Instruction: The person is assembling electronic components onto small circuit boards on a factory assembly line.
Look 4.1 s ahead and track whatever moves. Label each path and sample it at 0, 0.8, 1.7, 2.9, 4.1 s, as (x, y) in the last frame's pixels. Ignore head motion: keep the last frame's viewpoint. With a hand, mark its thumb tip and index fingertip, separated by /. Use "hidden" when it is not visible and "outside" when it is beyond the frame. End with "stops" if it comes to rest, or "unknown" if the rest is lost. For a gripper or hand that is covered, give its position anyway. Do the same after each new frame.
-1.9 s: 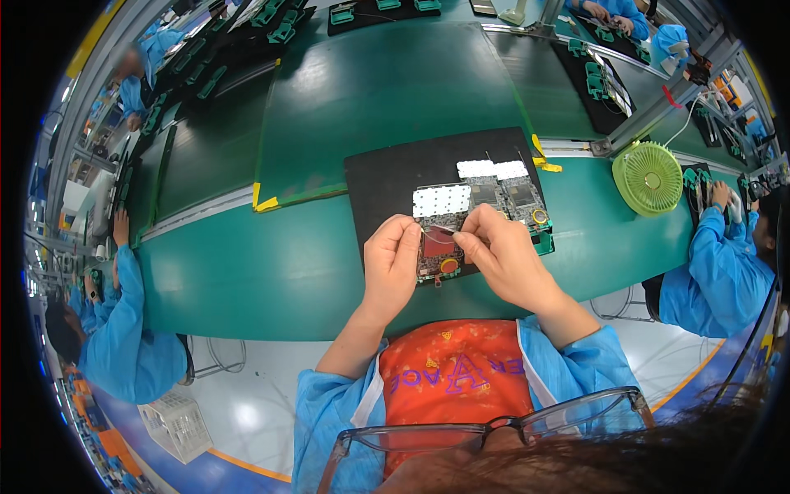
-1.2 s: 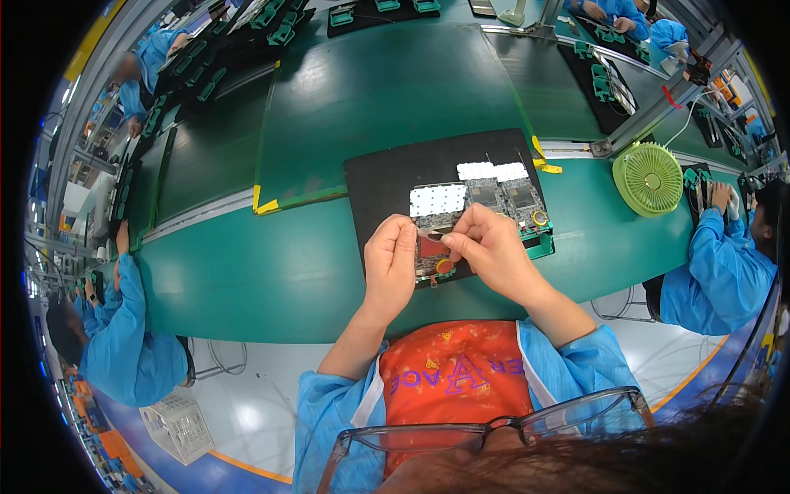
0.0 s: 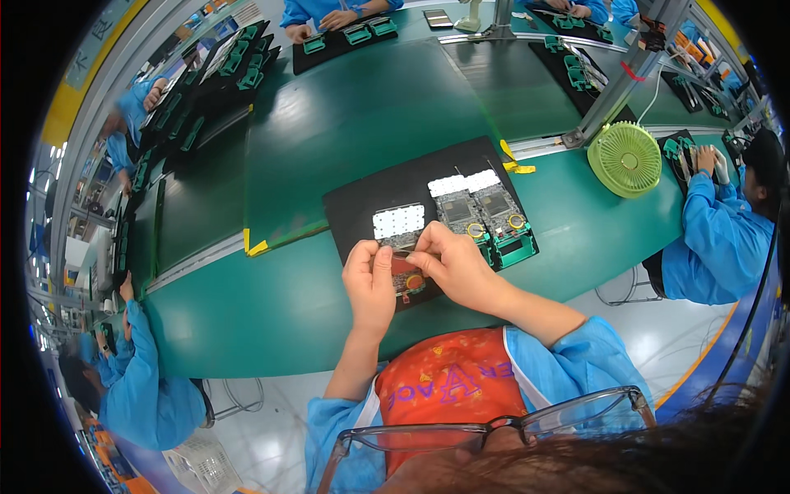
metal tweezers: hidden (495, 213) (485, 194) (437, 251) (460, 245)
circuit board in green frame: (402, 253) (331, 263) stops
circuit board in green frame: (459, 216) (423, 236) (416, 258) (432, 251) (427, 254)
left hand: (381, 250)/(382, 260) (415, 235)/(379, 210) (400, 264)/(400, 248) (413, 258)/(417, 254) (402, 249)/(399, 252)
right hand: (413, 258)/(428, 251) (492, 223)/(500, 226) (463, 209)/(463, 209) (429, 254)/(435, 247) (452, 257)/(466, 241)

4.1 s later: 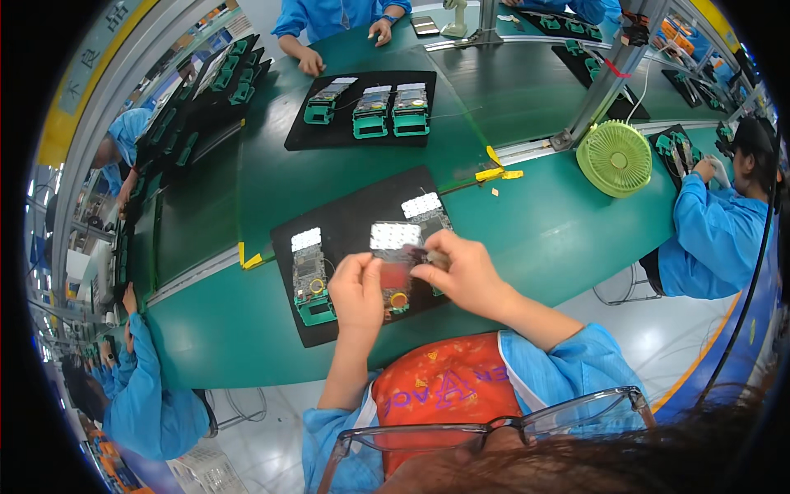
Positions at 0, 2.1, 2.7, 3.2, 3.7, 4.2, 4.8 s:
metal tweezers: (428, 256) (450, 256) hidden hidden (470, 226) (473, 231) (556, 142)
black foam tray: (364, 256) (364, 256) (364, 256) (364, 256) (377, 254) (387, 266) (453, 83)
circuit board in green frame: (310, 275) (310, 275) (310, 275) (310, 275) (311, 273) (487, 47) (487, 47)
circuit board in green frame: (395, 266) (504, 63) stops
circuit board in green frame: (427, 222) (439, 262) (436, 263) (424, 267) (511, 87) stops
left hand: (374, 261)/(371, 263) (423, 253)/(429, 258) (426, 251)/(430, 259) (435, 251)/(428, 260) (313, 286)/(282, 272) (279, 306)/(286, 296) (373, 279)/(380, 267)
right hand: (421, 267)/(434, 251) (443, 262)/(445, 251) (459, 256)/(472, 251) (453, 256)/(467, 252) (465, 239)/(480, 240) (467, 254)/(454, 229) (531, 143)/(540, 126)

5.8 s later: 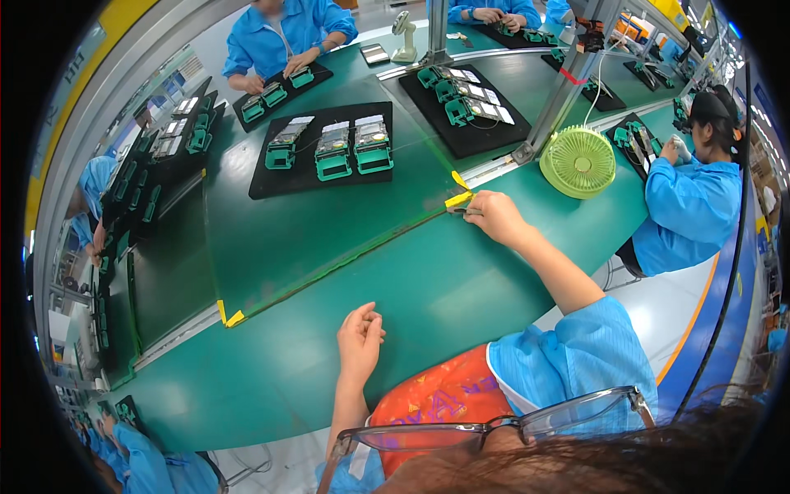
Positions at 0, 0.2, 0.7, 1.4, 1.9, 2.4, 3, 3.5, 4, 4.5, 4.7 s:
metal tweezers: (462, 211) (456, 214) (457, 133) (398, 135) (424, 169) (471, 197) (411, 260) (380, 321) (380, 322) (377, 317) (387, 318)
black foam tray: (323, 149) (323, 149) (323, 149) (312, 150) (334, 203) (368, 290) stops
circuit board in green frame: (288, 142) (288, 142) (288, 142) (288, 142) (288, 142) (350, 303) (344, 322) (377, 319) stops
left hand: (376, 321)/(374, 306) (379, 322)/(376, 308) (383, 321)/(378, 307) (386, 319)/(381, 305) (344, 309)/(335, 296) (334, 302)/(309, 285) (330, 333)/(326, 319) (359, 332)/(361, 324) stops
right hand: (468, 219)/(471, 215) (469, 218)/(469, 216) (456, 149)/(464, 148) (378, 151)/(383, 151) (426, 196)/(413, 173) (480, 218)/(478, 211) (396, 280)/(399, 278) (372, 328)/(374, 322) (376, 329)/(378, 323) (384, 326)/(384, 311) (392, 321)/(400, 309)

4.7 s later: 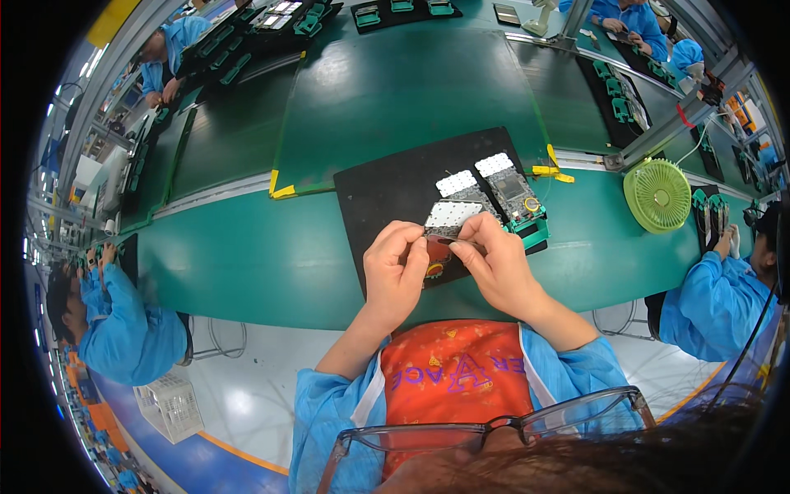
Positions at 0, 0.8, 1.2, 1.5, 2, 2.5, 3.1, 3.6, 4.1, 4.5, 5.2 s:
metal tweezers: (452, 241) (511, 210) (535, 198) (548, 208) (519, 239) (535, 197) (477, 236) (478, 237) (477, 237) (475, 240) (531, 212)
circuit board in green frame: (444, 240) (441, 243) (383, 218) (371, 214) stops
circuit board in green frame: (465, 195) (465, 195) (465, 195) (465, 195) (465, 220) (468, 244) (472, 239) (472, 238) (472, 238) (475, 237) (480, 235)
left hand: (418, 240)/(423, 237) (424, 243)/(419, 248) (370, 204)/(355, 192) (446, 228)/(419, 200) (435, 221)/(444, 202) (431, 243)/(437, 233) (448, 244)/(454, 237) (450, 244)/(454, 238) (447, 236)/(450, 243) (448, 235)/(451, 242) (456, 233)/(447, 238)
right hand: (456, 246)/(468, 237) (448, 252)/(463, 248) (532, 209)/(536, 207) (549, 216)/(552, 223) (512, 250)/(518, 249) (510, 204)/(507, 204) (463, 238)/(470, 236) (465, 238)/(470, 235) (470, 242)/(479, 232) (480, 246)/(494, 238) (484, 244)/(499, 238)

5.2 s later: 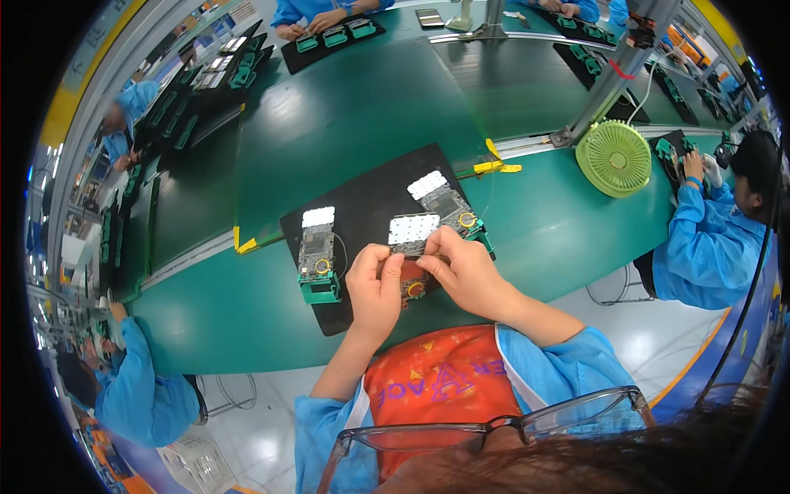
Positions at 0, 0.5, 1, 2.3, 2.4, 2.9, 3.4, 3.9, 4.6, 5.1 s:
metal tweezers: (473, 214) (502, 192) (531, 180) (461, 231) (461, 231) (462, 233) (471, 230) (478, 227) (474, 272) (478, 284)
black foam tray: (383, 237) (383, 237) (383, 237) (383, 237) (383, 237) (383, 237) (383, 237) (383, 237) (392, 238) (399, 229)
circuit board in green frame: (412, 256) (371, 234) stops
circuit board in green frame: (448, 211) (448, 211) (445, 212) (462, 228) (461, 229) (455, 234) (465, 238) (442, 235) (429, 209) (429, 209)
left hand: (395, 257)/(388, 263) (403, 222)/(372, 196) (435, 214)/(435, 200) (438, 237)/(442, 226) (438, 237)/(442, 226) (434, 235)/(436, 227) (446, 237)/(441, 240) (425, 235)/(420, 224) (298, 287)/(298, 278) (371, 280)/(385, 279)
right hand: (424, 260)/(437, 252) (494, 200)/(497, 202) (509, 185)/(506, 186) (458, 234)/(458, 228) (458, 235)/(458, 228) (463, 242)/(475, 226) (466, 242)/(484, 236) (471, 234)/(484, 227) (472, 288)/(476, 295) (458, 301)/(456, 292)

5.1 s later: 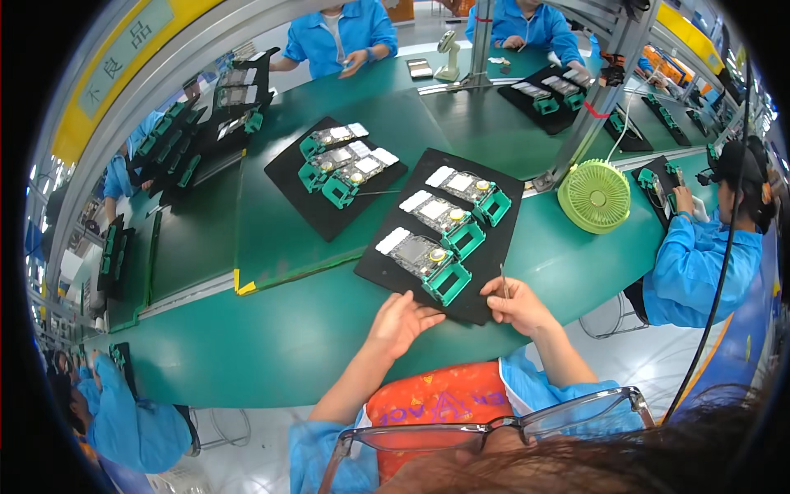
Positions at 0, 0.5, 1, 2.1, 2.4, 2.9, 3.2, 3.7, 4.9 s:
metal tweezers: (504, 284) (506, 246) (504, 221) (351, 331) (435, 348) (399, 355) (353, 348) (374, 334) (348, 375)
black foam tray: (441, 235) (448, 228) (453, 206) (414, 262) stops
black foam tray: (334, 177) (334, 177) (334, 177) (314, 272) (358, 328) (358, 349) stops
circuit board in green frame: (332, 138) (332, 138) (332, 138) (332, 138) (332, 138) (327, 319) (331, 356) (332, 366) (348, 370)
left hand: (407, 292)/(419, 292) (392, 338)/(404, 333) (395, 348)/(403, 339) (426, 366)/(433, 359) (346, 348)/(343, 337) (317, 326)/(303, 305) (315, 362)/(317, 335) (320, 369)/(319, 358) (334, 369)/(338, 372)
right hand: (489, 301)/(485, 295) (479, 259)/(482, 251) (476, 221)/(481, 212) (360, 327)/(350, 319) (449, 346)/(434, 340) (400, 365)/(392, 362) (354, 366)/(356, 361) (356, 348)/(356, 348) (344, 376)/(344, 371)

